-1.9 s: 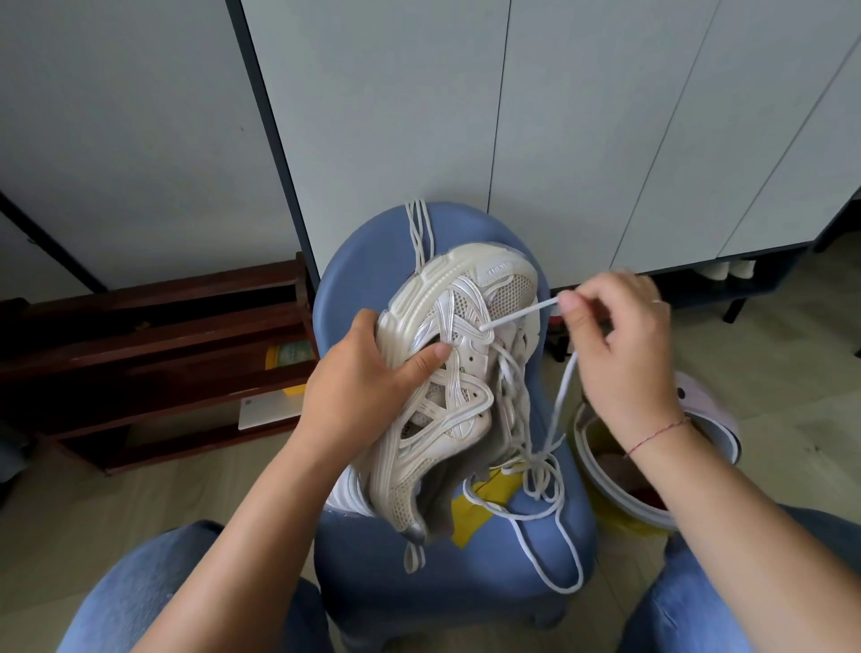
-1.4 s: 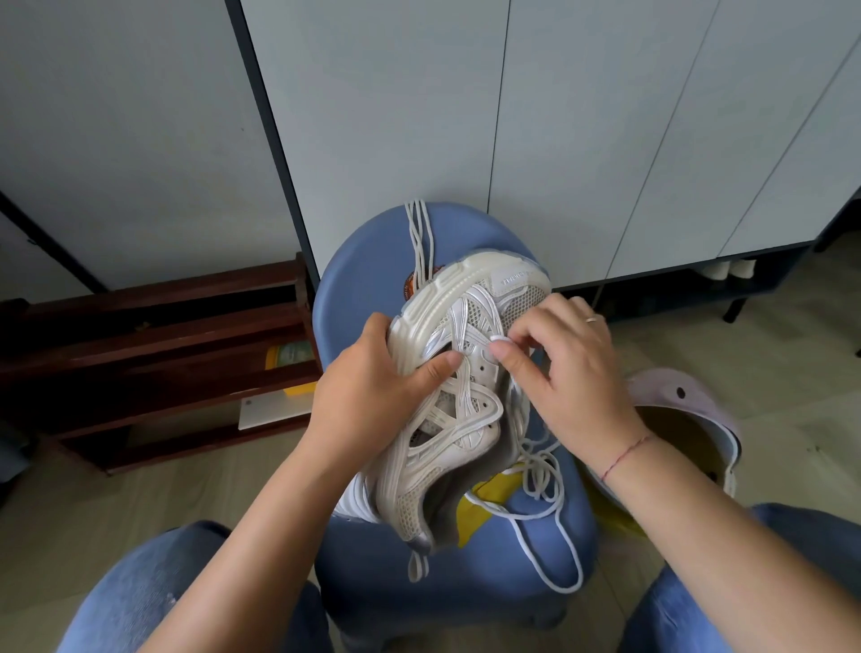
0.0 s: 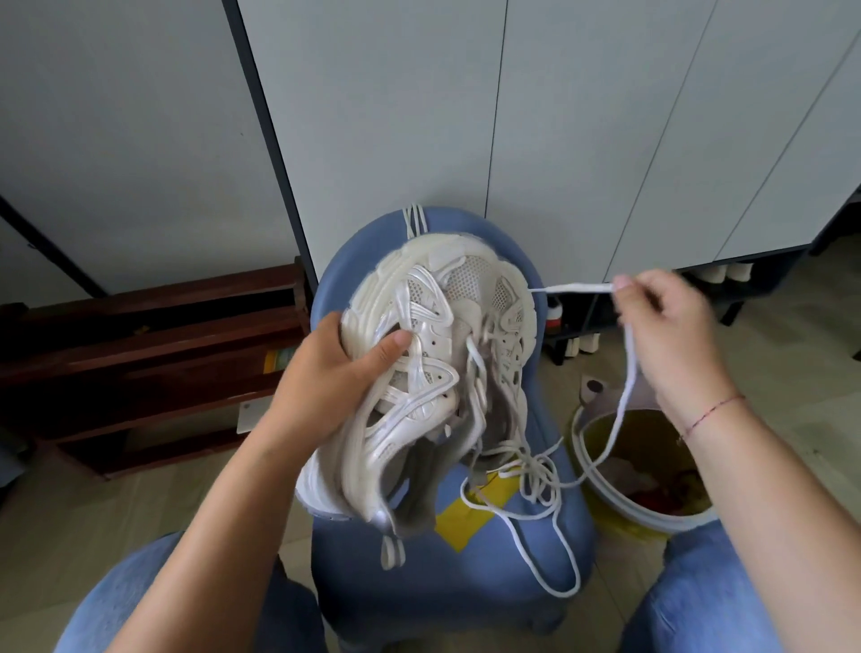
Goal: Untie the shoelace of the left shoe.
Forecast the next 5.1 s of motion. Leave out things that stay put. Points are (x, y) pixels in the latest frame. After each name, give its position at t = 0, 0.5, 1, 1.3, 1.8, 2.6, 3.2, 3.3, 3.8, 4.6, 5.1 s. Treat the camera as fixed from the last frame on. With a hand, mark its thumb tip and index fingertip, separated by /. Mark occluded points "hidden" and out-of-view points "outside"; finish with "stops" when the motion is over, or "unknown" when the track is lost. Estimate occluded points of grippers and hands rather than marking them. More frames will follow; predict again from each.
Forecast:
white mesh sneaker: (410, 377) (414, 382) (410, 371) (402, 367) (407, 372) (409, 374) (407, 371) (410, 375) (413, 378) (427, 387) (392, 345)
white shoelace: (623, 303) (509, 346) (590, 316) (592, 352) (530, 351) (607, 382) (600, 333) (589, 351) (559, 345) (550, 350) (516, 391)
left hand: (415, 330)/(378, 328) (411, 336)/(396, 331) (396, 329)/(400, 326) (390, 325)/(394, 323) (396, 326)/(398, 327) (399, 328)/(401, 328) (396, 325)/(402, 327) (401, 329)/(402, 330) (405, 330)/(399, 333) (418, 340)/(420, 337) (371, 314)/(382, 301)
right hand: (616, 272)/(614, 308) (499, 346)/(500, 354) (597, 280)/(594, 292) (615, 277)/(621, 295) (530, 312)/(523, 343) (575, 283)/(569, 303) (620, 274)/(619, 299) (603, 284)/(597, 309) (537, 312)/(532, 343) (507, 326)/(494, 352) (479, 377)/(466, 370)

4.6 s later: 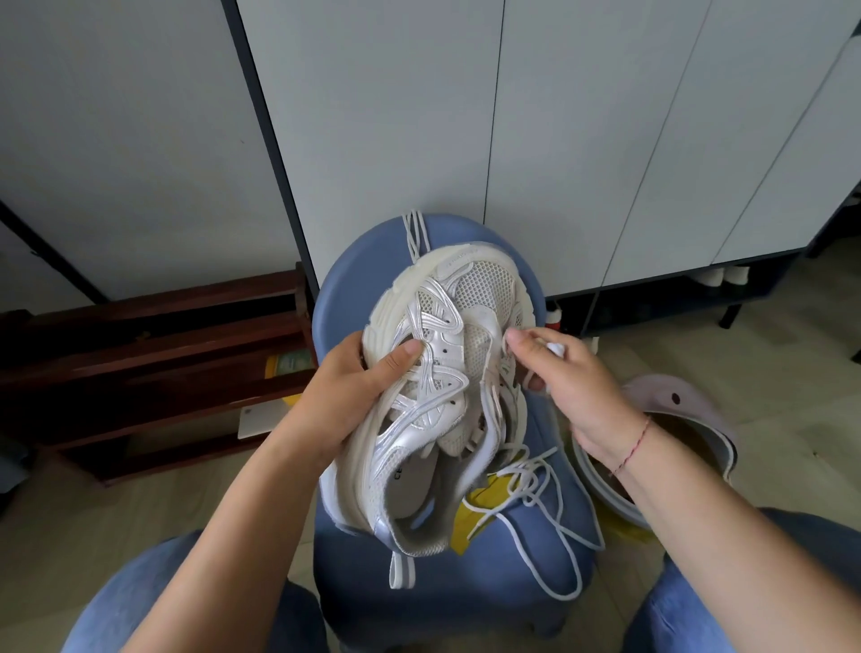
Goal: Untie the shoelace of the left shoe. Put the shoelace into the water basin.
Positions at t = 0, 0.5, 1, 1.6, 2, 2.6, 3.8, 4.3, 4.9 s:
white mesh sneaker: (428, 390) (394, 348) (393, 355) (396, 368) (394, 359) stops
white shoelace: (549, 353) (516, 394) (483, 401) (488, 413) (511, 386) (553, 381) (605, 358) (545, 387) (600, 441)
left hand: (419, 344)/(421, 341) (373, 319)/(383, 306) (373, 334)/(384, 335) (374, 351)/(377, 360) (423, 320)/(430, 323) (489, 367)/(497, 398) (484, 361)/(493, 394) (463, 349)/(472, 381) (531, 420)/(536, 453)
right hand: (506, 329)/(494, 356) (479, 380)/(467, 373) (455, 374)/(433, 361) (457, 385)/(434, 374) (482, 329)/(461, 334) (503, 397)/(505, 389) (621, 293)/(613, 323) (497, 399)/(505, 392) (583, 366)/(596, 396)

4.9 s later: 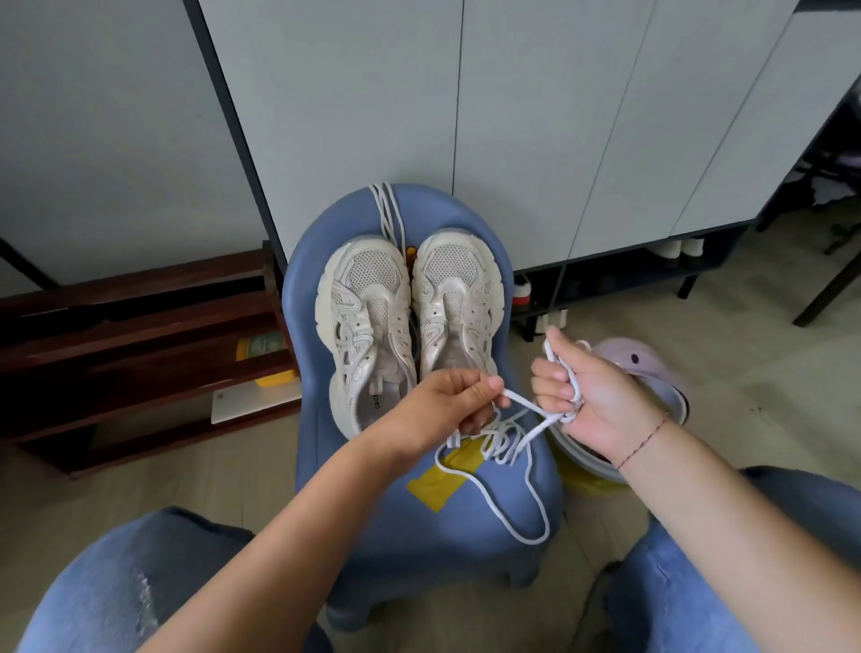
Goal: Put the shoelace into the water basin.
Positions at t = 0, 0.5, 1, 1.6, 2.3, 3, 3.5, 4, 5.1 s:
white shoelace: (562, 393) (626, 422) (583, 485) (567, 463) (593, 386) (597, 372) (575, 384) (573, 388) (548, 408)
white shoelace: (500, 450) (500, 450) (512, 462) (532, 477) (561, 440) (538, 396) (536, 349) (530, 390) (523, 407)
left hand: (500, 378)/(504, 408) (529, 444)/(513, 413) (543, 451)/(526, 464) (527, 423)/(559, 447) (549, 378)/(588, 417) (507, 341)/(525, 409) (477, 318)/(493, 379) (475, 319)/(495, 381) (467, 314)/(484, 375)
right hand: (547, 325)/(558, 353) (619, 339)/(625, 366) (555, 406)/(568, 438) (527, 445)/(532, 452) (548, 363)/(553, 360) (597, 306)/(594, 346) (573, 334)/(563, 355) (525, 359)/(534, 382) (500, 433)/(521, 438)

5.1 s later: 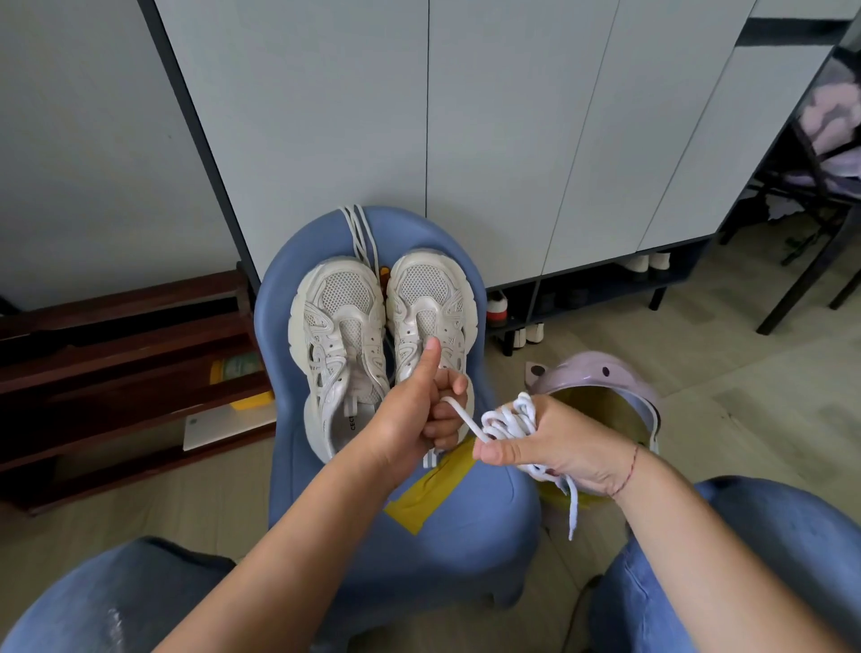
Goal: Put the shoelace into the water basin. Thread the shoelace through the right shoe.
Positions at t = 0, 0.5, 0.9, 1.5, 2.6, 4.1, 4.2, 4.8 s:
white shoelace: (519, 425) (559, 397) (520, 421) (627, 376) (574, 446) hidden hidden hidden
white shoelace: (495, 425) (536, 413) (505, 403) (616, 367) (568, 440) hidden hidden hidden
cream shoelace: (367, 234) (367, 234) (367, 234) (367, 234) (367, 234) (374, 232) (372, 222) outside
left hand: (438, 334)/(457, 395) (445, 342)/(468, 394) (454, 332)/(479, 381) (572, 324)/(569, 335) (579, 354)/(564, 347) (316, 258)/(295, 248) (306, 254)/(284, 246) (301, 251)/(277, 240)
right hand: (472, 453)/(494, 457) (550, 337)/(546, 363) (471, 422)/(477, 423) (591, 363)/(600, 373) (577, 421)/(570, 412) (355, 205)/(362, 215) (358, 203)/(359, 209) outside

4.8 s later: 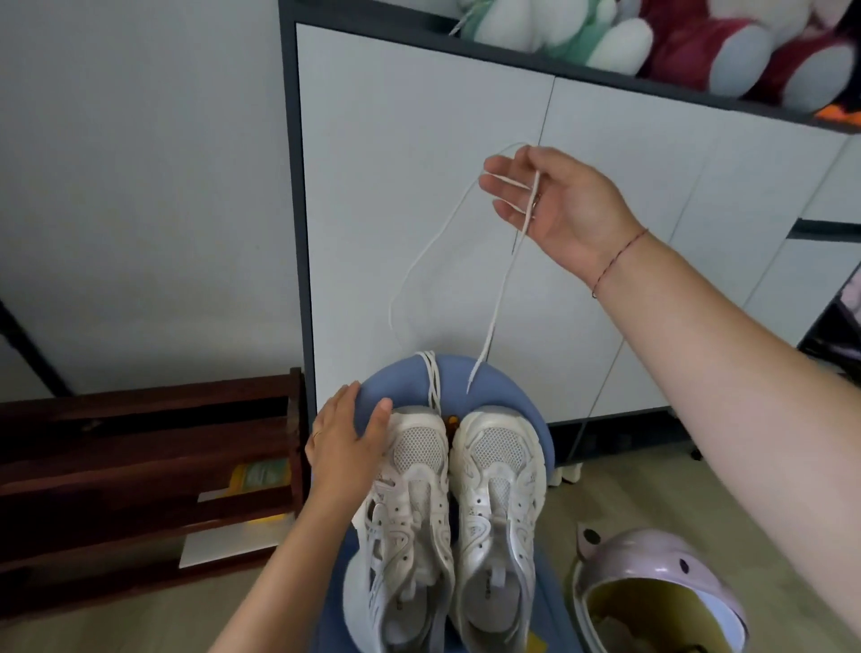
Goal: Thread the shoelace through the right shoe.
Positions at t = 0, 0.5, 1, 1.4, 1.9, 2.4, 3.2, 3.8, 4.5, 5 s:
cream shoelace: (527, 151) outside (608, 233) (684, 197) (555, 346) (668, 292) (498, 595) (509, 488) (509, 548) outside
left hand: (381, 398)/(353, 377) (451, 293)/(467, 309) (507, 322)/(530, 359) (468, 372)/(450, 433) (547, 305)/(534, 361) (476, 331)/(463, 386) (490, 452)/(518, 477) (440, 497)/(449, 534) (519, 528)/(531, 554) (504, 508)/(509, 500)
right hand: (522, 153)/(517, 156) outside (646, 233)/(643, 246) (788, 162)/(790, 170) (557, 332)/(538, 357) (808, 241)/(811, 282) (539, 486)/(551, 540) (660, 439)/(671, 473) (598, 503)/(580, 498) (580, 481)/(564, 490)

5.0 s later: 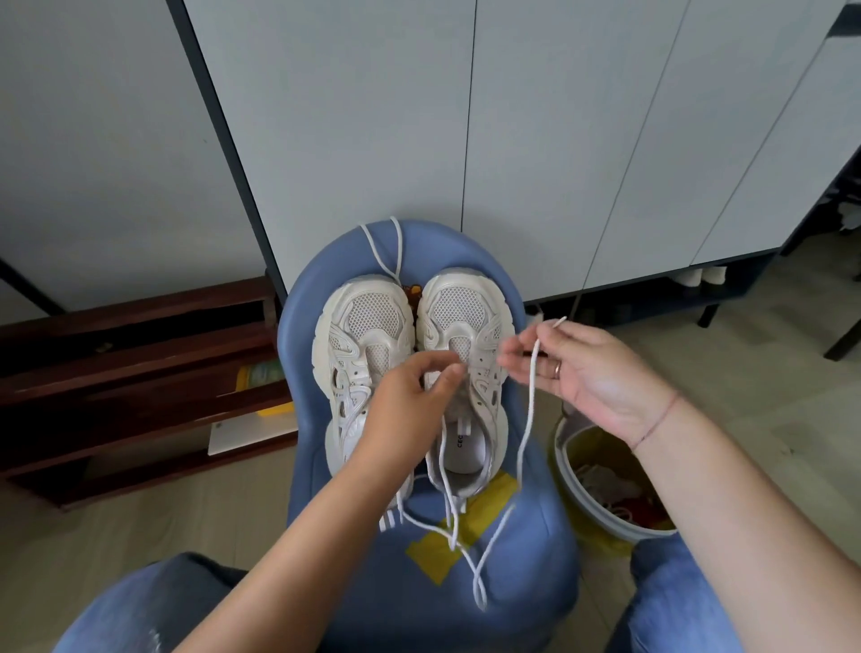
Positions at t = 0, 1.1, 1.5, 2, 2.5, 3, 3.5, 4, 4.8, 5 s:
cream shoelace: (464, 545) (456, 491) (455, 492) (463, 482) (463, 485) (463, 494) (460, 480) (481, 505) (500, 526) (496, 521)
left hand: (457, 361)/(465, 354) (463, 354)/(479, 343) (464, 354)/(482, 342) (467, 359)/(483, 351) (465, 357)/(480, 352) (471, 355)/(478, 361) (444, 491)/(453, 518) (447, 550)/(453, 567) (484, 637)/outside (473, 534)/(478, 542)
right hand: (535, 327)/(517, 337) (512, 331)/(503, 339) (491, 331)/(487, 335) (485, 335)/(486, 333) (482, 353)/(480, 334) (483, 354)/(481, 335) (486, 352)/(487, 335) (495, 439)/(498, 449) (474, 464)/(472, 473) (473, 459)/(469, 473)

